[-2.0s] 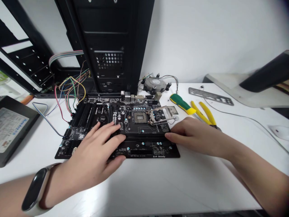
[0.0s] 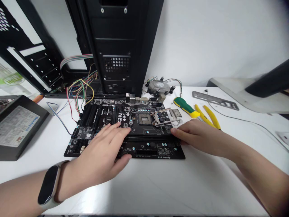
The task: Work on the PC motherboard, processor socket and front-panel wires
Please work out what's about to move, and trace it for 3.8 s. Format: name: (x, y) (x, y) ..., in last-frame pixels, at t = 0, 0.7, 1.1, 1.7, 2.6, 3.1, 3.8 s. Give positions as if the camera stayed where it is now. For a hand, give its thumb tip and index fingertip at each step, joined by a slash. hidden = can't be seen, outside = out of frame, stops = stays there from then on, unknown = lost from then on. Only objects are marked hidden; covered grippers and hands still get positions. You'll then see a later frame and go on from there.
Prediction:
left hand: (124, 150)/(129, 131) (114, 147)/(117, 122) (96, 123)/(99, 103) unknown
right hand: (166, 129)/(189, 141) (166, 123)/(188, 139) (171, 123)/(203, 133) (168, 126)/(198, 138) (133, 130)/(137, 128) (135, 138)/(130, 119) (173, 104)/(170, 108)

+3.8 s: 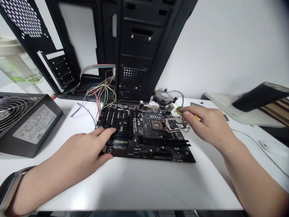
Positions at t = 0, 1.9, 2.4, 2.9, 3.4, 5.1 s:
blue and white front-panel wire: (87, 109) (87, 109) (92, 114) (96, 114) (97, 114) (81, 122)
right hand: (183, 111)/(178, 115) (136, 153)/(129, 143) stops

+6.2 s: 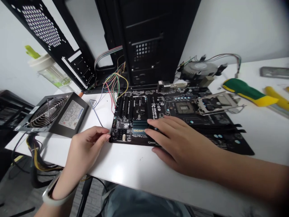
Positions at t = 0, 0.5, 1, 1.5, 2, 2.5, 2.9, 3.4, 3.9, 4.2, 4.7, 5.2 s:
left hand: (109, 134)/(109, 134) (108, 134)/(108, 133) (110, 134)/(111, 133) (111, 132)/(109, 135) (112, 131)/(110, 135) (110, 133)/(110, 134) (112, 133)/(111, 134) (111, 132)/(111, 133) (113, 134)/(112, 136) (113, 135)/(112, 137) (110, 137)/(114, 136) (106, 140)/(113, 135)

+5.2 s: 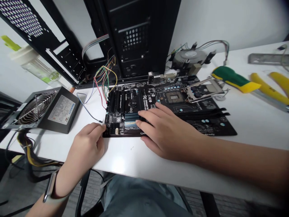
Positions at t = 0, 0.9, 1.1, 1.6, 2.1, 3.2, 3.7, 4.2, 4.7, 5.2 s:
red and white front-panel wire: (99, 92) (99, 92) (99, 92) (98, 90) (102, 89) (90, 86) (87, 84) (95, 89) (101, 89) (111, 94)
left hand: (97, 133)/(105, 129) (90, 121)/(95, 117) (93, 113)/(97, 109) (103, 109)/(103, 111) (103, 105)/(103, 110) (98, 98)/(104, 105) (97, 104)/(103, 100) (106, 102)/(106, 102) (108, 100)/(106, 106) (108, 99)/(106, 104)

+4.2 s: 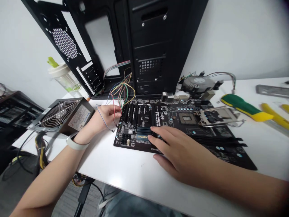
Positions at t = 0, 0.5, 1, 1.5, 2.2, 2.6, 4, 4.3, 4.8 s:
red and white front-panel wire: (113, 102) (119, 103) (126, 108) (122, 104) (120, 103) (127, 107) hidden (116, 99) (117, 100)

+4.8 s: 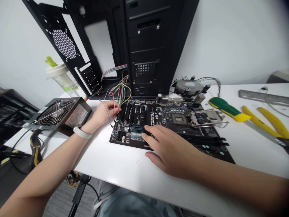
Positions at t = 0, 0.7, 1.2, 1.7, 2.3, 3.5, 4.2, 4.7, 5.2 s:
left hand: (121, 109)/(118, 111) (119, 107)/(118, 111) (118, 108)/(118, 110) (119, 106)/(118, 109) (119, 105)/(119, 107) (120, 107)/(120, 108) (118, 105)/(120, 108) (116, 107)/(118, 108) (118, 103)/(119, 103)

